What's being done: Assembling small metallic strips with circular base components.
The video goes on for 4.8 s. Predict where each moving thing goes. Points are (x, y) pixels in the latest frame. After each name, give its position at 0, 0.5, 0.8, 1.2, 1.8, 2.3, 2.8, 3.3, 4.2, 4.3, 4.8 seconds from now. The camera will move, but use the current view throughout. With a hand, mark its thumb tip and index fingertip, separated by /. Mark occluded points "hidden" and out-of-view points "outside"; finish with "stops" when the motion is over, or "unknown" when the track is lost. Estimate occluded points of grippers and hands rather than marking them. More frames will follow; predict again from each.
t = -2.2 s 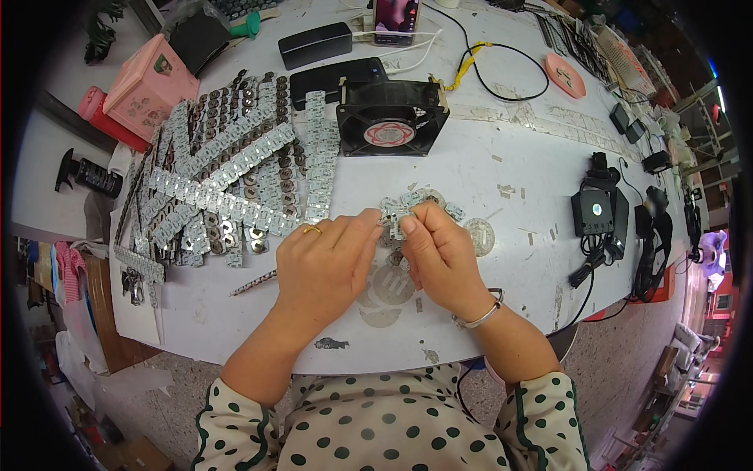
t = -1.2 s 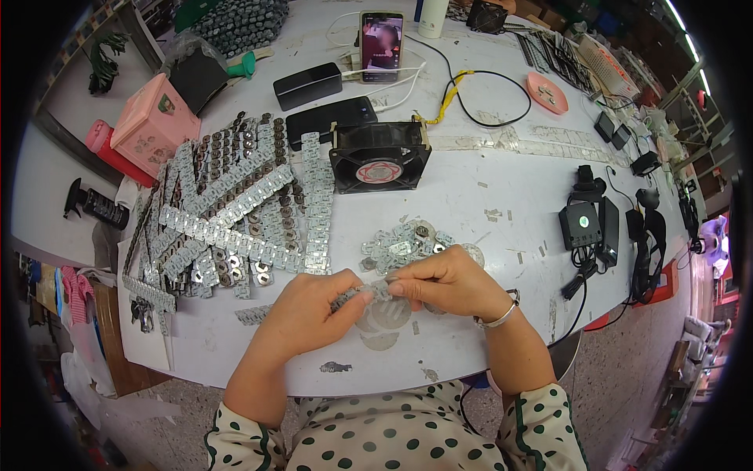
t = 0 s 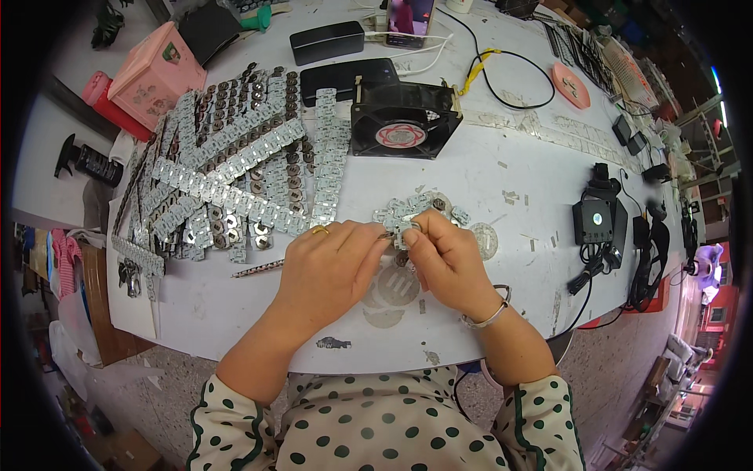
metal strip with circular components: (327, 251) (333, 250) (339, 259) (342, 269) (330, 247) (331, 246) (336, 241) (344, 275) (341, 247) (343, 248) (352, 255)
left hand: (380, 246)/(376, 237) (376, 248)/(383, 229) (372, 258)/(374, 242) (372, 273)/(363, 274) (377, 247)/(373, 238) (377, 237)/(372, 227) (371, 249)/(384, 228) (377, 283)/(371, 277) (382, 243)/(379, 226) (383, 247)/(383, 230) (369, 255)/(366, 243)
right hand: (405, 238)/(411, 243) (418, 227)/(427, 236) (411, 249)/(409, 242) (400, 267)/(397, 271) (401, 236)/(407, 243) (406, 232)/(410, 239) (420, 229)/(429, 232) (404, 268)/(406, 278) (406, 229)/(409, 242) (407, 228)/(412, 243) (407, 250)/(407, 244)

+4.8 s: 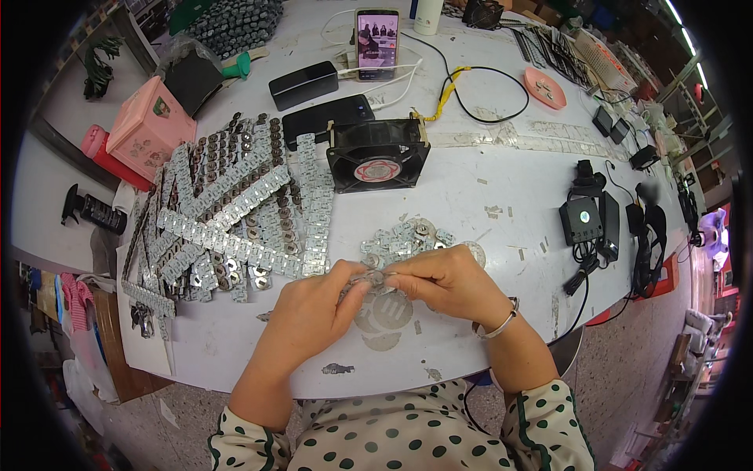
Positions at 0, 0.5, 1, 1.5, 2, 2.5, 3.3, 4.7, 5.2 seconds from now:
metal strip with circular components: (346, 290) (347, 308) (336, 288) (344, 286) (358, 284) (356, 300) (350, 285) (358, 277) (360, 272)
left hand: (362, 288)/(358, 277) (370, 314)/(361, 318) (368, 285)/(364, 275) (371, 285)/(373, 271) (370, 286)/(368, 275) (373, 302)/(364, 300) (374, 283)/(370, 273) (364, 283)/(379, 259) (370, 283)/(384, 251)
right hand: (395, 281)/(395, 275) (389, 302)/(392, 312) (389, 271)/(398, 275) (396, 262)/(404, 274) (408, 268)/(406, 263) (395, 294)/(397, 297) (394, 263)/(398, 261) (414, 257)/(424, 254) (403, 262)/(405, 250)

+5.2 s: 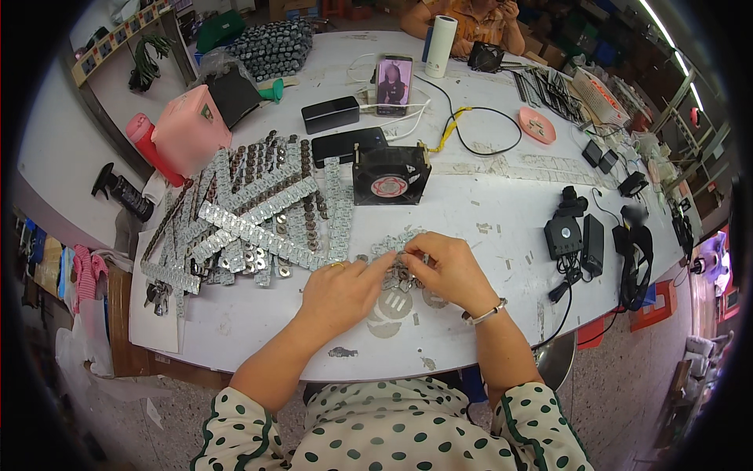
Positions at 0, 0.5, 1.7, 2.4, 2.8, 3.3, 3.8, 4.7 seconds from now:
metal strip with circular components: (371, 270) (382, 276) (390, 262) (389, 253) (386, 255) (382, 274) (383, 287) (393, 258)
left hand: (378, 280)/(391, 253) (382, 286)/(380, 278) (392, 276)/(393, 269) (385, 259)/(385, 245) (380, 261)/(384, 242) (380, 279)/(371, 279) (381, 287)/(375, 295) (382, 267)/(384, 253)
right hand: (407, 263)/(409, 254) (405, 269)/(407, 263) (409, 257)/(405, 265) (407, 247)/(406, 256) (409, 252)/(411, 258) (404, 270)/(402, 270) (395, 278)/(393, 287) (403, 259)/(407, 266)

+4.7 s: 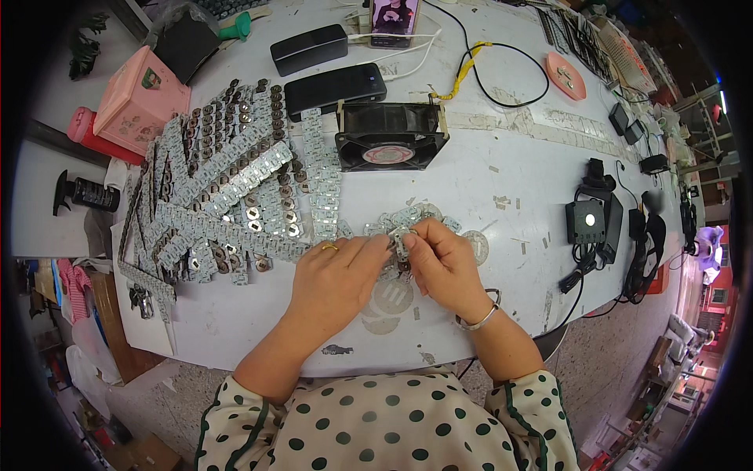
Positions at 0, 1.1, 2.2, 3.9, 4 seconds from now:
right hand: (403, 243)/(407, 250) (407, 243)/(407, 252) (413, 258)/(406, 251) (407, 264)/(404, 256) (407, 265)/(404, 258)

